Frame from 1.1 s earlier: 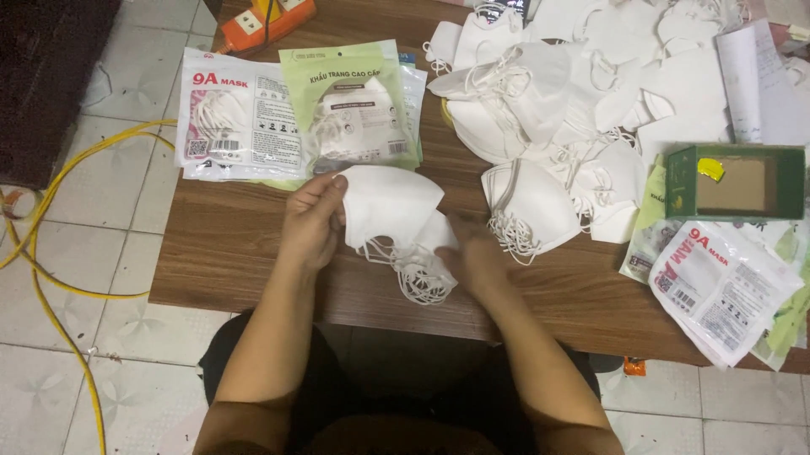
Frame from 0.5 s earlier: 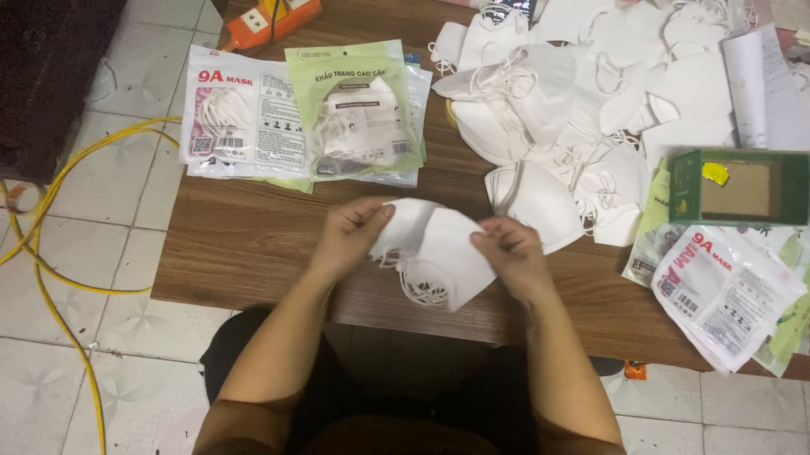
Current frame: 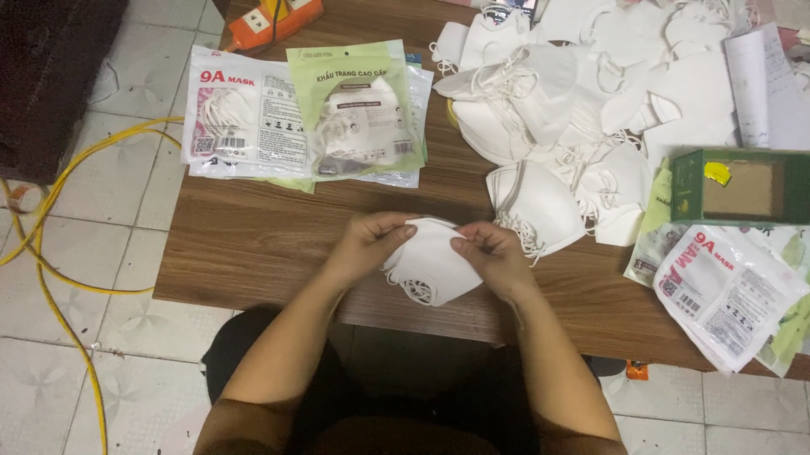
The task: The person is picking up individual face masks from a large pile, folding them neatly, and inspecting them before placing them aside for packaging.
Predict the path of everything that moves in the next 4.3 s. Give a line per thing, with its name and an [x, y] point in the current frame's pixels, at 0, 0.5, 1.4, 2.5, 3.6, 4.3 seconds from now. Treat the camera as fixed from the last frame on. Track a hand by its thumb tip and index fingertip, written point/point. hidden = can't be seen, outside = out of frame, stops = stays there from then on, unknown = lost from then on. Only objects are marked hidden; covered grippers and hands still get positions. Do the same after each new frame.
stack of folded white masks: [418, 246] [388, 207] [383, 207] [402, 211] [410, 224] [420, 246]
white face mask: hidden [431, 247] [455, 248] hidden hidden hidden
white face mask: hidden hidden hidden [428, 251] [462, 279] [434, 263]
left hand: [409, 231]/[419, 220] [359, 195]/[364, 186] [365, 198]/[369, 189] [377, 206]/[382, 195] [386, 207]/[389, 196] [409, 231]/[417, 219]
right hand: [455, 244]/[455, 238] [438, 250]/[450, 219] [467, 236]/[470, 224] [435, 243]/[449, 219] [476, 269]/[472, 261] [446, 248]/[448, 244]

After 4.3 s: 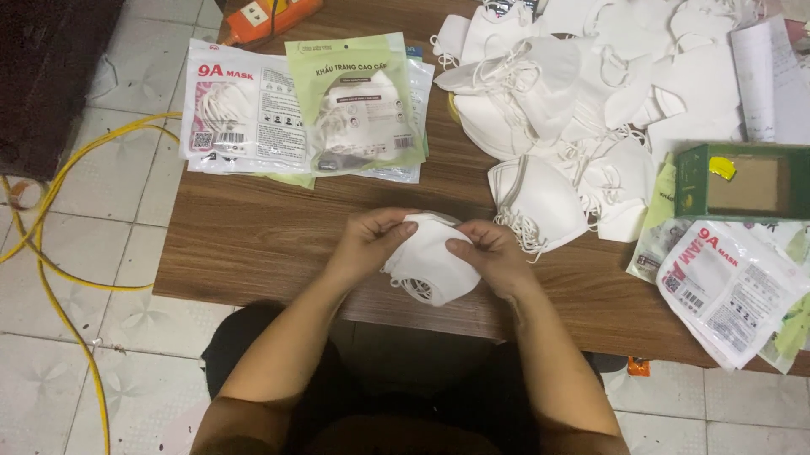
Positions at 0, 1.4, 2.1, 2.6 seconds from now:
stack of folded white masks: [421, 243] [384, 205] [419, 252] [380, 209]
white face mask: hidden [454, 235] [429, 262] hidden
left hand: [410, 227]/[418, 215] [369, 195]/[371, 184] [409, 230]/[414, 217] [357, 195]/[358, 181]
right hand: [448, 244]/[450, 241] [480, 217]/[479, 211] [447, 236]/[448, 234] [443, 246]/[450, 213]

